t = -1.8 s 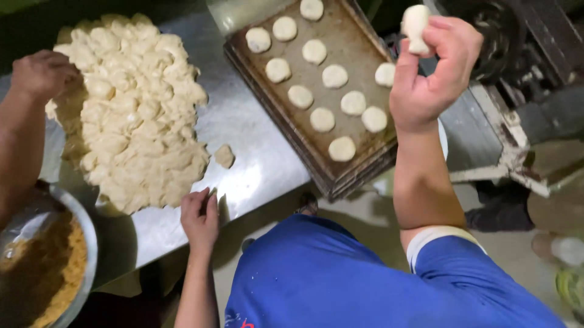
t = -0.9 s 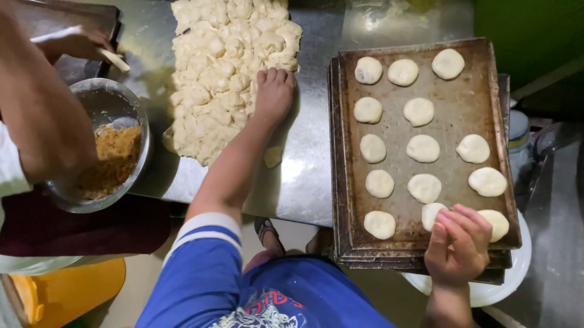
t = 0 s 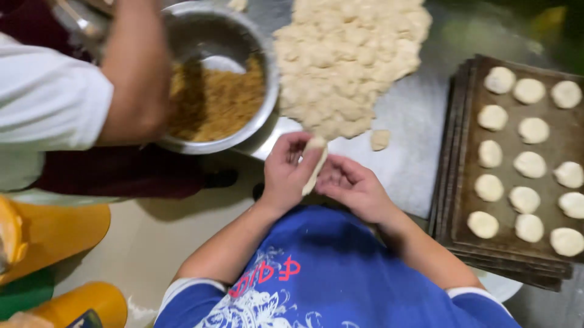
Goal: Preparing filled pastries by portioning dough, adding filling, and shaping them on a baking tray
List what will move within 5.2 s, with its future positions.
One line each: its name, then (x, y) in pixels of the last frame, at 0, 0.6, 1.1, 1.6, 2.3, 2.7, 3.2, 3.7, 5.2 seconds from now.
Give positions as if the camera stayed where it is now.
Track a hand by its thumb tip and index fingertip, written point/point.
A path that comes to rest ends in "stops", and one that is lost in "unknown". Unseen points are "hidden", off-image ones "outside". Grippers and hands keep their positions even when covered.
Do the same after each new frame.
round filled dough piece: (314, 162) (247, 138) (339, 159) (323, 161) (190, 154) (206, 106) (216, 74) (265, 93) (385, 223)
left hand: (318, 148)/(309, 136) (277, 147)/(271, 131) (315, 150)/(317, 142) (283, 148)/(288, 157) (232, 193)/(193, 147) (180, 144)/(143, 134) (186, 148)/(151, 139) (265, 92)/(267, 79) (364, 200)/(366, 192)
right hand: (324, 191)/(321, 159) (289, 146)/(283, 135) (321, 162)/(322, 156) (309, 172)/(307, 165) (235, 152)/(234, 146) (201, 70)/(214, 76) (220, 55)/(220, 47) (272, 85)/(277, 83) (371, 194)/(373, 190)

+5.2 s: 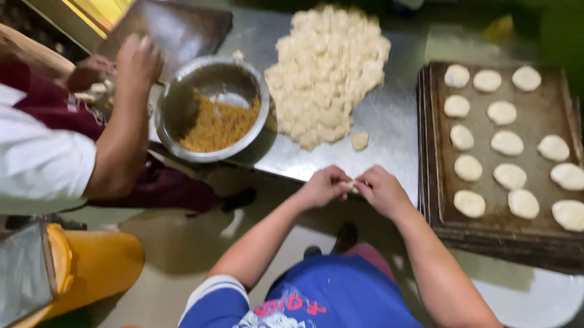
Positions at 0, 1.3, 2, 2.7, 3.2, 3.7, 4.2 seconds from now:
round filled dough piece: (349, 187) (347, 171) (371, 179) (547, 105) (540, 88) stops
baking tray with dough rounds: (506, 146) (506, 146) (506, 146) (506, 146) (491, 147) (492, 125) (504, 89)
stack of dark baking trays: (497, 169) (497, 169) (497, 169) (497, 169) (489, 164) (483, 144) (490, 114)
left hand: (347, 188)/(350, 182) (349, 192)/(349, 174) (363, 184)/(363, 162) (434, 178)/(423, 150) (443, 205)/(419, 168) (438, 184)/(415, 144) (432, 147)/(432, 109)
right hand: (356, 184)/(358, 182) (349, 196)/(351, 176) (368, 183)/(370, 170) (512, 127)/(532, 110) outside (568, 223)/(573, 214) (547, 185)/outside

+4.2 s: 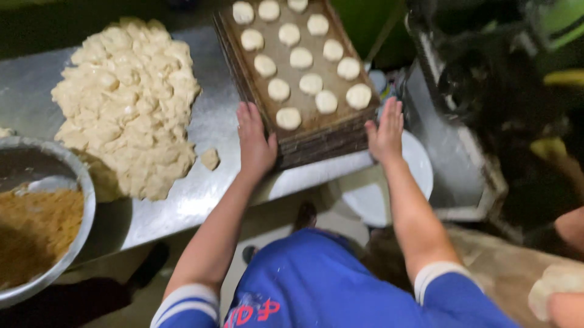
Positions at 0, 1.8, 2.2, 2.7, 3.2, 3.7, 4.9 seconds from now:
baking tray with dough rounds: (299, 58) (298, 100) stops
stack of dark baking trays: (301, 84) (298, 120) stops
left hand: (273, 136)/(251, 104) (192, 295)/(188, 301) (211, 320)/(217, 308) outside outside outside unknown
right hand: (366, 122)/(389, 100) (319, 276)/(287, 288) outside unknown

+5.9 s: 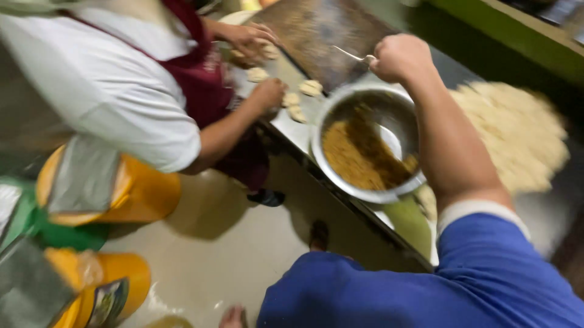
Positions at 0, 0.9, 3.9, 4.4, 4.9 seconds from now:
metal fork: (354, 56) outside outside outside outside
left hand: (241, 293)/(237, 293) outside/(459, 320) unknown
right hand: (379, 67)/(382, 71) outside outside outside outside

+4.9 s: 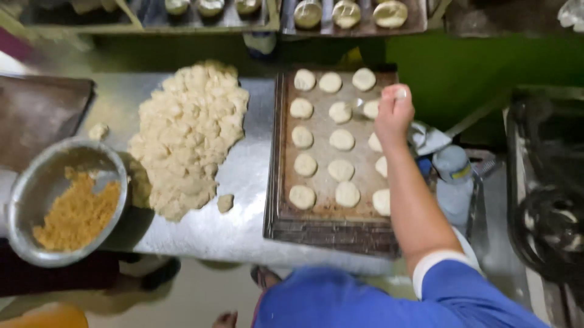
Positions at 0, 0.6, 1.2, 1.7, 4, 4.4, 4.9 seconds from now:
metal fork: (369, 104) (367, 154) (376, 191) (413, 201) (387, 77) (251, 126) (178, 163)
left hand: (239, 305)/(233, 309) (204, 302)/(204, 314) (198, 273)/(200, 277) (228, 284)/(229, 291) (177, 273)/(180, 267) (199, 274)/(198, 280) (203, 306)/(203, 314)
right hand: (393, 90)/(386, 94) (390, 140)/(386, 142) (402, 189)/(402, 192) (448, 201)/(445, 204) (411, 65)/(405, 68) (261, 120)/(261, 117) (104, 235)/(90, 208)

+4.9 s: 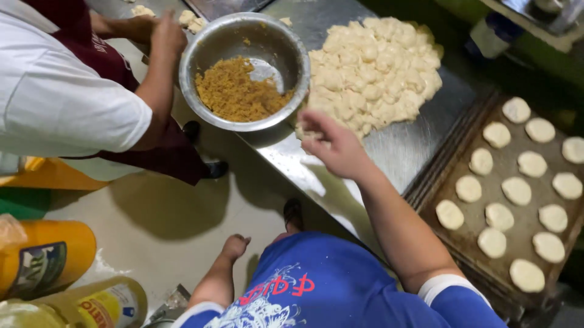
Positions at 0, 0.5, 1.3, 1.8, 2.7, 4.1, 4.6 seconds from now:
baking tray with dough rounds: (514, 193) (514, 193) (519, 197) outside outside hidden hidden
metal fork: (376, 120) (288, 109) stops
small piece of raw dough: hidden hidden hidden hidden hidden (402, 48) (391, 227)
left hand: (255, 235)/(247, 240) (313, 243)/(313, 246) (398, 191)/(405, 183) (422, 195)/(436, 178) (400, 196)/(398, 181) (402, 59)/(404, 60) (398, 233)/(401, 218)
right hand: (304, 143)/(304, 110) (550, 312)/(557, 305) (525, 298)/(537, 282) outside/(578, 320) outside (416, 291)/(423, 280) (388, 237)/(396, 217)

